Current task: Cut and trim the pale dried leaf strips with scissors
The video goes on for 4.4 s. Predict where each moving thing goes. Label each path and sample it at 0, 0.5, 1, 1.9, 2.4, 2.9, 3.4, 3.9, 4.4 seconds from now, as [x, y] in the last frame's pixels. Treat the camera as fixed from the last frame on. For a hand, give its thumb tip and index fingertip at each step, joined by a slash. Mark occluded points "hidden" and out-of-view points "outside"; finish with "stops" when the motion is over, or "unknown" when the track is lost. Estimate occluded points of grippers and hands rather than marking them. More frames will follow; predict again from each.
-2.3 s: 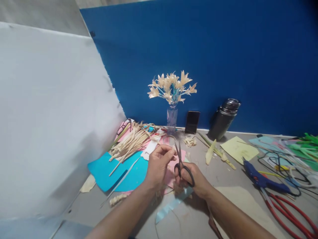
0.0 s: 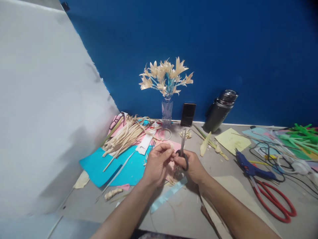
black-handled scissors: [182, 147] [188, 149] [189, 149] [173, 159] stops
small pale dried leaf piece: [173, 153] [175, 160] [178, 163] [168, 151] [168, 151] [168, 152] [168, 152] stops
left hand: [174, 150]/[170, 149] [175, 160]/[170, 157] [179, 163]/[174, 163] [171, 152]/[166, 153] stops
right hand: [173, 159]/[176, 161] [175, 159]/[177, 156] [177, 161]/[179, 155] [169, 170]/[174, 176] [168, 170]/[174, 177] [169, 171]/[174, 178] [169, 170]/[174, 177] stops

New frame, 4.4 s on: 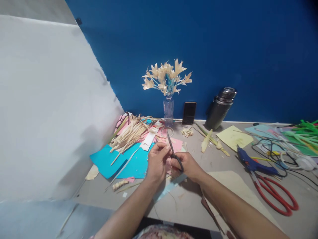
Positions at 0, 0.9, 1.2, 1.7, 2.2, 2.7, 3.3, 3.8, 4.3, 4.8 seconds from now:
black-handled scissors: [173, 153] [187, 145] [190, 143] [193, 138] [213, 133] [211, 133] [181, 143] [191, 138] [187, 139] [189, 137]
small pale dried leaf piece: [169, 147] [178, 159] [178, 154] [176, 154] [186, 131] hidden hidden hidden hidden hidden
folded pale dried leaf strip: hidden hidden hidden hidden hidden hidden hidden hidden [159, 145] [171, 142]
left hand: [171, 147]/[167, 148] [179, 159]/[175, 161] [175, 158]/[173, 160] [176, 155]/[174, 156] [184, 131]/[186, 132] [185, 124]/[185, 125] [185, 146]/[191, 142] [162, 158]/[162, 159] [160, 149]/[160, 152] [169, 146]/[169, 148]
right hand: [169, 161]/[175, 167] [176, 154]/[178, 153] [180, 150]/[182, 152] [183, 144]/[185, 147] [207, 126]/[205, 133] [202, 128]/[202, 136] [183, 154]/[181, 154] [191, 142]/[192, 143] [187, 144]/[188, 145] [185, 141]/[186, 144]

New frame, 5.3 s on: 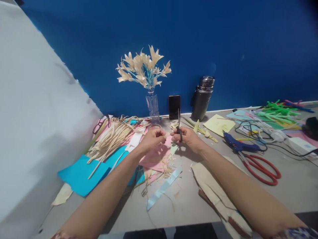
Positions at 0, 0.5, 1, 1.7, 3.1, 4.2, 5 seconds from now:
black-handled scissors: [179, 127] [170, 137] [168, 138] [166, 144] [150, 144] stops
folded pale dried leaf strip: [166, 136] [163, 148] [159, 147] [160, 146] [166, 153] [166, 153] [162, 150]
left hand: [166, 139]/[165, 140] [165, 150]/[161, 146] [158, 144]/[156, 147] [161, 144]/[158, 148] [163, 153]/[161, 156] [163, 152]/[161, 155] [162, 149]/[160, 153]
right hand: [172, 138]/[174, 133] [166, 151]/[167, 143] [169, 145]/[173, 148] [172, 147]/[173, 149] [167, 152]/[169, 150] [168, 149]/[171, 148] [165, 148]/[165, 146]

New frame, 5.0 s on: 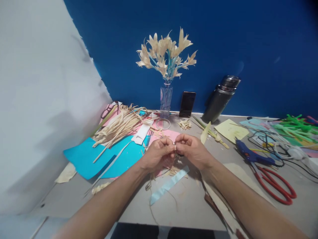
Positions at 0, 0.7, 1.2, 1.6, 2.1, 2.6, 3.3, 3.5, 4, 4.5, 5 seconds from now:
folded pale dried leaf strip: [175, 147] [175, 145] [174, 146] [172, 149] [175, 151] [176, 153] [174, 150] [176, 151] [176, 148] [181, 152] [179, 151]
left hand: [176, 146]/[171, 149] [176, 144]/[173, 148] [169, 143]/[171, 147] [176, 150]/[170, 153] [175, 151]/[170, 153] [174, 152]/[169, 153] [172, 145]/[173, 149] [175, 150]/[170, 153] [176, 147]/[171, 151] [179, 153]/[172, 154] [178, 150]/[173, 153]
right hand: [179, 145]/[177, 142] [175, 146]/[176, 144] [181, 144]/[182, 143] [178, 148]/[179, 146] [180, 148]/[184, 146] [180, 151]/[187, 148] [180, 148]/[185, 146] [181, 149]/[186, 147] [177, 147]/[179, 146] [183, 146]/[179, 144] [181, 150]/[179, 148]

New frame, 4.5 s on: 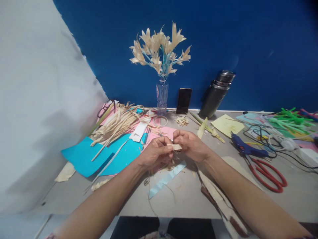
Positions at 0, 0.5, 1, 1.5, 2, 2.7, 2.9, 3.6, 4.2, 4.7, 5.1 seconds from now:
folded pale dried leaf strip: [176, 147] [175, 147] [172, 143] [172, 142] [172, 142] [172, 145] [172, 146] [171, 144] [173, 143] [176, 146] [174, 144]
left hand: [175, 148]/[168, 150] [173, 146]/[169, 148] [175, 145]/[170, 148] [173, 144]/[168, 148] [170, 141]/[166, 146] [173, 144]/[169, 147] [169, 143]/[167, 148] [171, 143]/[171, 145] stops
right hand: [178, 141]/[174, 139] [176, 145]/[175, 144] [172, 145]/[173, 143] [174, 142]/[174, 141] [178, 139]/[174, 137] [172, 144]/[173, 140] [176, 143]/[178, 140] stops

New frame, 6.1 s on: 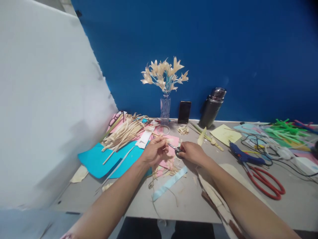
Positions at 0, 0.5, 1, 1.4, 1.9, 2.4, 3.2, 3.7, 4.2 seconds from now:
black-handled scissors: [175, 149] [174, 140] [175, 133] [174, 142] [170, 146] stops
folded pale dried leaf strip: [166, 141] [163, 138] [162, 134] [164, 136] [162, 136] [162, 137] [162, 135] [167, 135] [166, 135]
left hand: [168, 140]/[166, 142] [161, 138]/[161, 139] [166, 136]/[163, 137] [163, 133]/[161, 135] [162, 133]/[159, 135] [162, 134]/[159, 135] [162, 134]/[158, 134] [169, 139]/[166, 142] [169, 137]/[166, 142]
right hand: [181, 154]/[182, 153] [174, 146]/[177, 152] [175, 138]/[173, 140] [179, 145]/[172, 153] [173, 152]/[170, 159] [169, 156]/[173, 162] [170, 151]/[173, 160] [170, 150]/[169, 157] [169, 151]/[172, 158]

